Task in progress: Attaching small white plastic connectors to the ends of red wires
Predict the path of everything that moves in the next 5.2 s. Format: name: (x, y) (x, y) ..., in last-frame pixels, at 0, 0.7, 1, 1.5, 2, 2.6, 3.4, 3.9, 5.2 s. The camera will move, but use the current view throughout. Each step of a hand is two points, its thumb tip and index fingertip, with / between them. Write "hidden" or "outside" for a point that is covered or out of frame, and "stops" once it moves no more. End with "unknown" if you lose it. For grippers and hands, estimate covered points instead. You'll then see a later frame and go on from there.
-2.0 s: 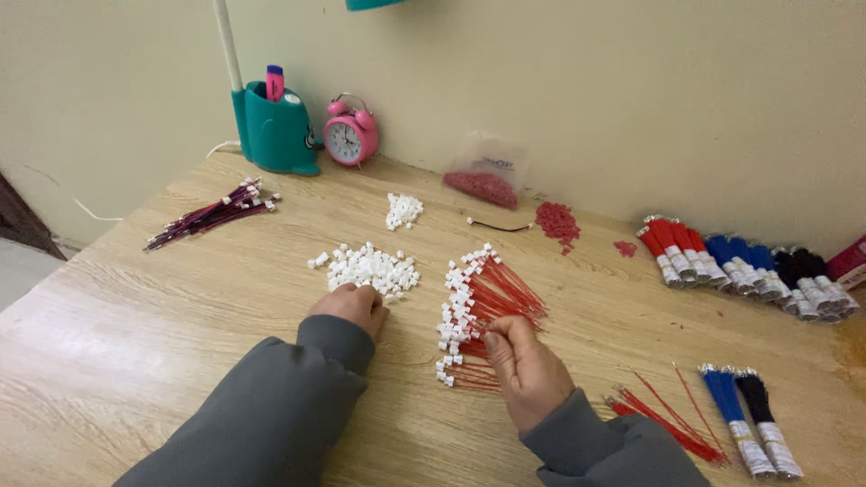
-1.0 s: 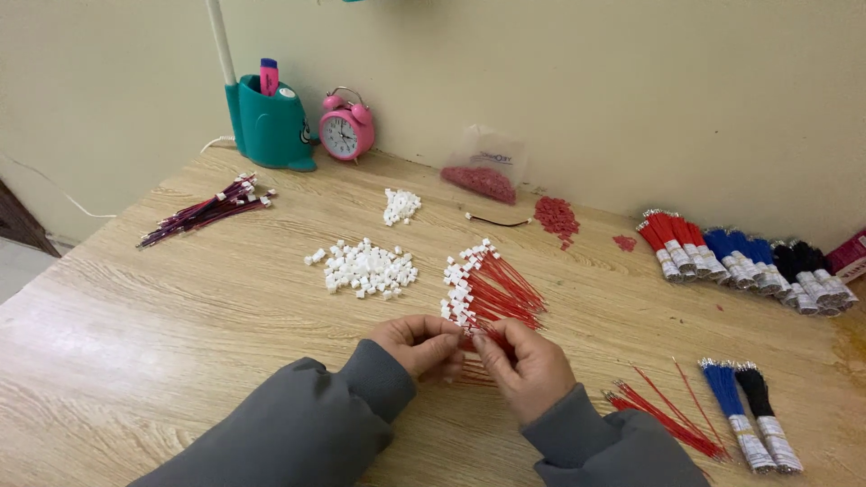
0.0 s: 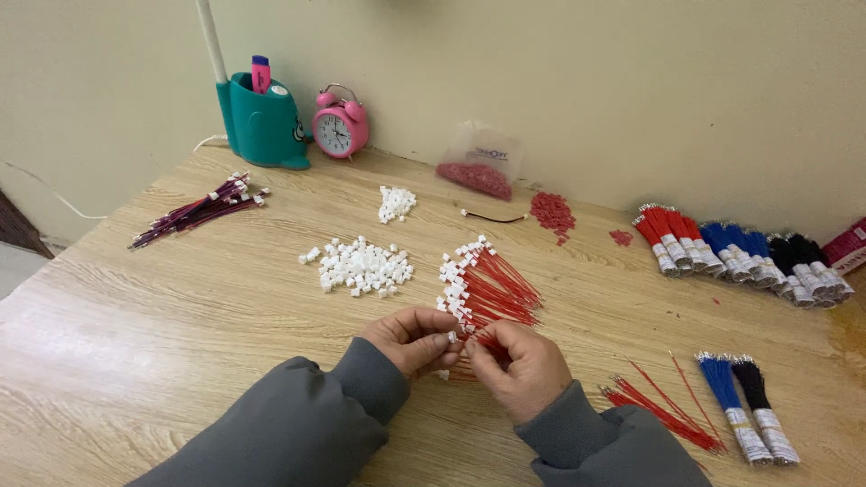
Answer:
small bunch of red wires: (487, 346) (481, 350) (481, 349) (482, 347) (486, 343) (486, 347) (483, 320) (483, 318) (487, 331)
left hand: (447, 341)/(449, 326) (448, 339)/(450, 323) (450, 340)/(450, 322) (450, 339)/(451, 322) (451, 336)/(450, 317) (457, 343)/(457, 328) (370, 296)/(366, 297) (394, 298)/(389, 291) (459, 334)/(464, 326)
right hand: (473, 346)/(475, 353) (476, 351)/(474, 354) (475, 352)/(476, 354) (476, 352)/(477, 354) (477, 348)/(481, 344) (476, 349)/(483, 353) (495, 325)/(480, 322) (484, 332)/(483, 329) (481, 341)/(481, 341)

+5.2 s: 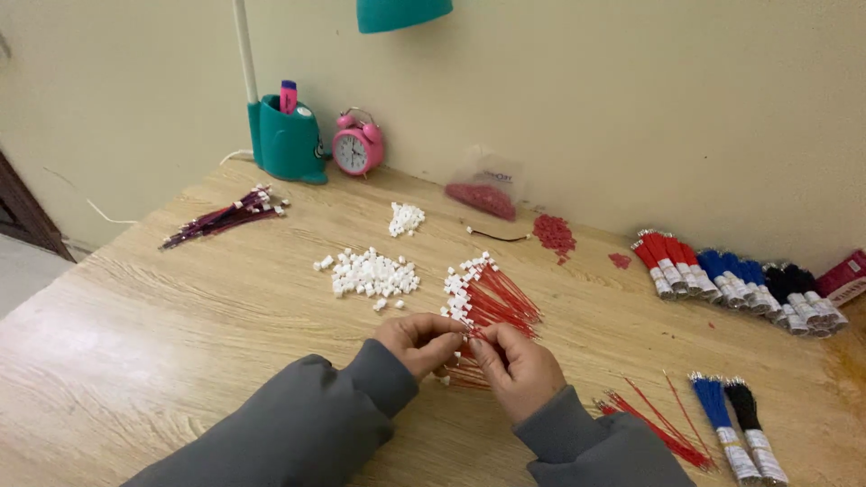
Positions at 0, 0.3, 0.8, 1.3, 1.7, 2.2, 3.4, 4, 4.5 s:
left hand: (457, 339)/(462, 333) (457, 339)/(460, 341) (440, 328)/(452, 327) (447, 335)/(459, 332) (450, 339)/(458, 334) (448, 338)/(460, 335) (405, 309)/(405, 290) (457, 340)/(461, 327) (456, 340)/(459, 339)
right hand: (476, 345)/(477, 347) (469, 351)/(470, 344) (471, 344)/(474, 355) (472, 345)/(484, 359) (471, 347)/(478, 357) (471, 348)/(482, 360) (488, 330)/(481, 320) (473, 343)/(475, 344) (468, 346)/(470, 349)

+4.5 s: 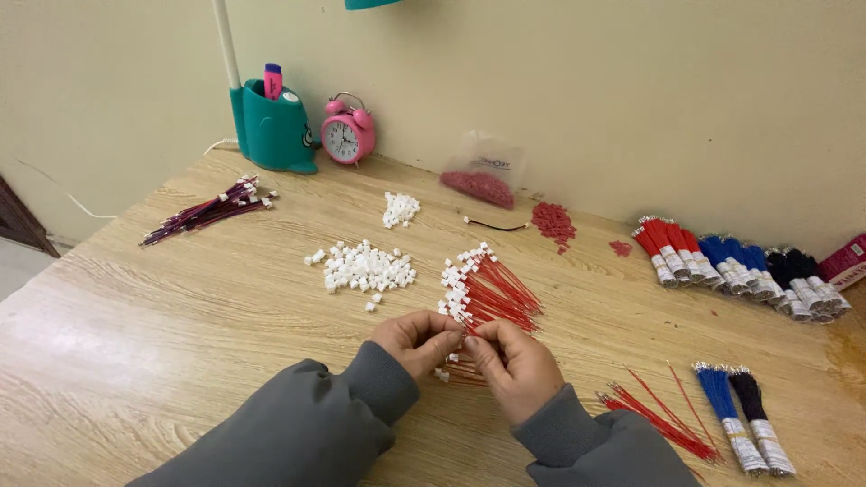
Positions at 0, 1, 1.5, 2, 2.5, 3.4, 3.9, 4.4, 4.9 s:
left hand: (457, 336)/(460, 335) (446, 331)/(455, 326) (451, 329)/(455, 332) (452, 331)/(457, 333) (459, 336)/(462, 336) (429, 318)/(421, 322) (452, 336)/(452, 334) (438, 321)/(451, 327) (447, 328)/(450, 335)

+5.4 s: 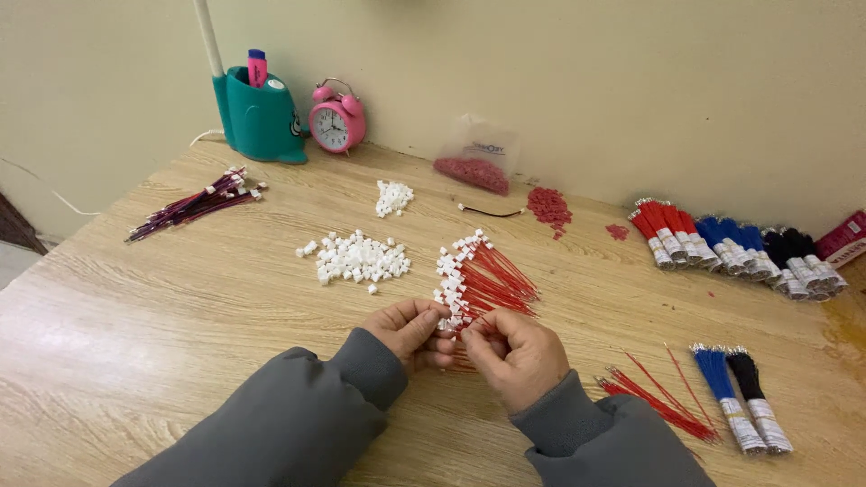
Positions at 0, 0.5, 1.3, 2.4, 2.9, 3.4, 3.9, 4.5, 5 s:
white plastic connector: hidden hidden hidden (435, 309) (442, 314) (451, 328) (447, 321) stops

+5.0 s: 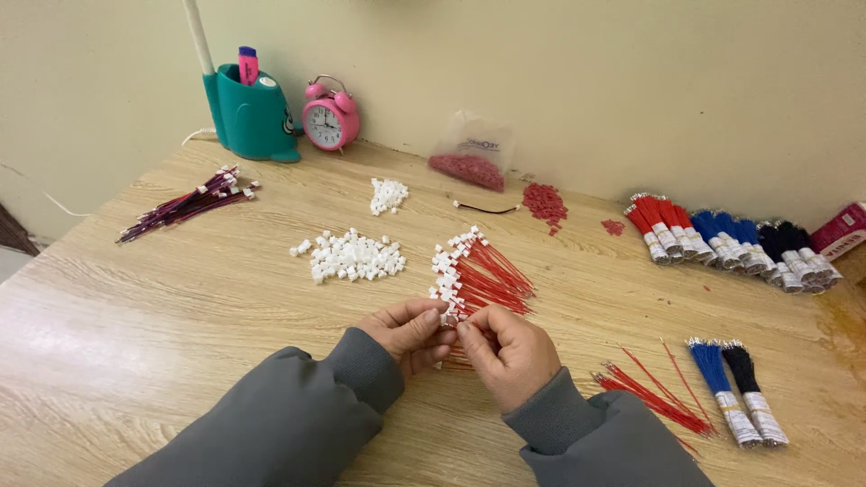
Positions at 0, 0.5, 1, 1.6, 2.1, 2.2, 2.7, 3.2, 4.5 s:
small bunch of red wires: (463, 319) (463, 321) (468, 319) (480, 307) (461, 327) (459, 330) (459, 328) (458, 330) (479, 319)
left hand: (433, 318)/(441, 307) (438, 321)/(443, 313) (406, 291)/(409, 282) (335, 274)/(318, 279) (436, 325)/(440, 320) (431, 318)/(445, 312) (434, 329)/(437, 313) (433, 331)/(439, 314) (441, 327)/(442, 317)
right hand: (464, 328)/(470, 341) (463, 331)/(470, 342) (470, 325)/(471, 326) (483, 317)/(486, 313) (461, 337)/(461, 313) (462, 333)/(456, 331) (460, 331)/(463, 336) (460, 336)/(463, 341) (482, 334)/(486, 312)

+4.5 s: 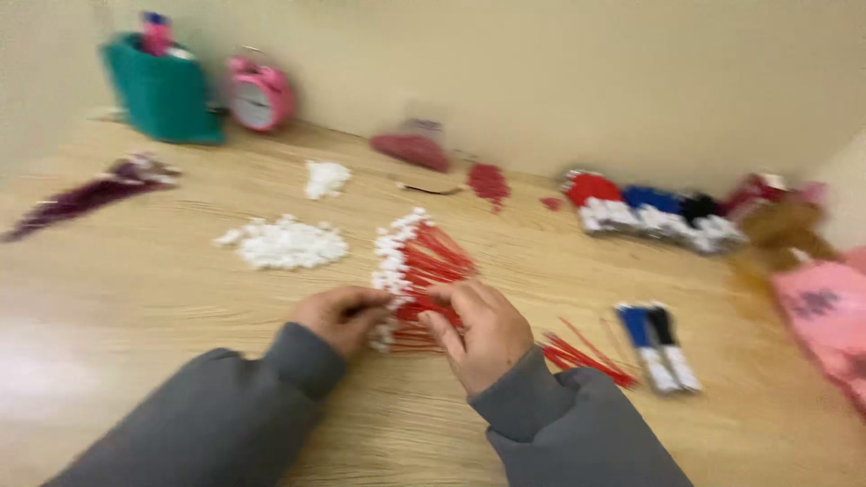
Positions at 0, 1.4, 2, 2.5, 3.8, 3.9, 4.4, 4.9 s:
bunch of loose red wires: (585, 360) (566, 349) (567, 342) (570, 349) (574, 351) (567, 348) (496, 338) (424, 328)
left hand: (387, 311)/(388, 300) (386, 347)/(385, 296) (396, 331)/(388, 272) (388, 327)/(384, 279) (386, 326)/(386, 281) (390, 326)/(386, 279) (453, 411)/(453, 298) (256, 238)/(257, 220)
right hand: (425, 314)/(429, 292) (571, 371)/(581, 362) (577, 364)/(577, 352) (572, 360)/(581, 356) (573, 341)/(567, 338) (558, 346)/(551, 338) (439, 391)/(426, 365) (411, 340)/(411, 326)

